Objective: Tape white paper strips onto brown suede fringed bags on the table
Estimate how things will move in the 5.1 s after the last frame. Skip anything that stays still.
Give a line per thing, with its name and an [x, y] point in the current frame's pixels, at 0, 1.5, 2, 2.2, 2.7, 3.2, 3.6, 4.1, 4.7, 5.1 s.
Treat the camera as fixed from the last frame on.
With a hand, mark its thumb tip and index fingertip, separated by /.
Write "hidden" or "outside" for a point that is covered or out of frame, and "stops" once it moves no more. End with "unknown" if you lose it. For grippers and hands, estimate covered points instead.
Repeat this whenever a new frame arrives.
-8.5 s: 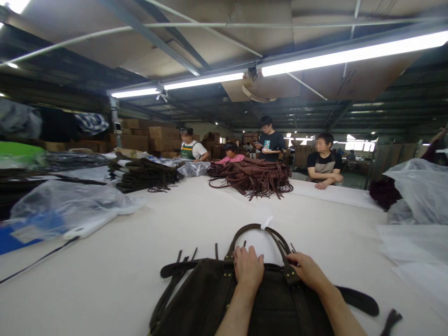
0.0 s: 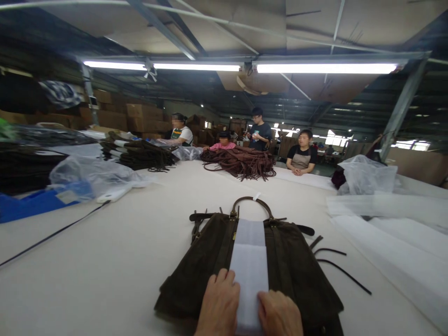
white paper strip: [250, 271] hidden [253, 245] [253, 265] [250, 267] [249, 264] stops
piece of clear tape: hidden outside outside outside [265, 250] [261, 248] [262, 246] [268, 236] [262, 249] [261, 249]
right hand: [270, 304]/[261, 307] outside outside unknown

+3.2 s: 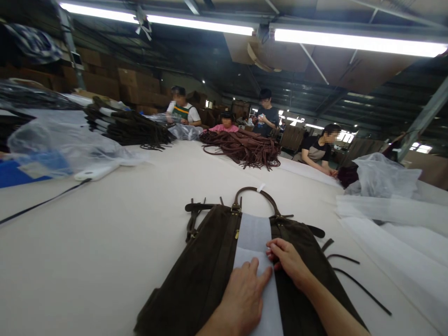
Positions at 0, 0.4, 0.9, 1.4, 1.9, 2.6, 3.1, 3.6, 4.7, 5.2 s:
white paper strip: [254, 271] [255, 267] [254, 263] [255, 267] [254, 266] [254, 265] [255, 267] [254, 269] [260, 251] [260, 261]
piece of clear tape: [268, 251] [268, 248] [276, 238] [268, 251] [268, 252] [268, 246] [267, 243] [268, 245] hidden hidden
left hand: [258, 296]/[272, 269] [259, 296]/[271, 271] [260, 299]/[271, 272] [259, 296]/[271, 267] [260, 298]/[271, 271] [261, 295]/[270, 270] [260, 294]/[271, 270] [257, 292]/[271, 269] [259, 259]/[258, 257] [257, 269]/[255, 268]
right hand: [271, 244]/[267, 247] [267, 246]/[268, 243] [276, 231]/[276, 237] [266, 244]/[266, 248] [267, 237]/[268, 242] [269, 255]/[270, 229] [267, 247]/[270, 227] [275, 232]/[274, 224] outside unknown

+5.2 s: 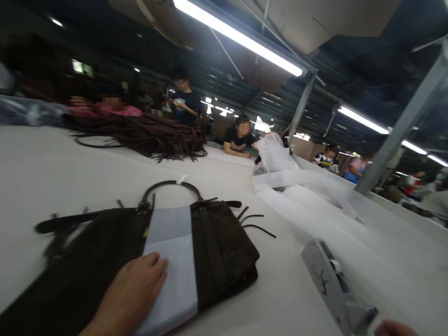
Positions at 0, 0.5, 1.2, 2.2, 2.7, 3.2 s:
white paper strip: [170, 263] [161, 287] [164, 274] [159, 273] [161, 270] [157, 271]
piece of clear tape: [290, 275] [217, 281] [145, 257] [147, 259] [149, 256] [149, 255]
left hand: [165, 271]/[166, 272] [151, 310]/[159, 287] [155, 313]/[155, 297] [150, 312]/[155, 299] [146, 310]/[155, 298] [145, 313]/[150, 299]

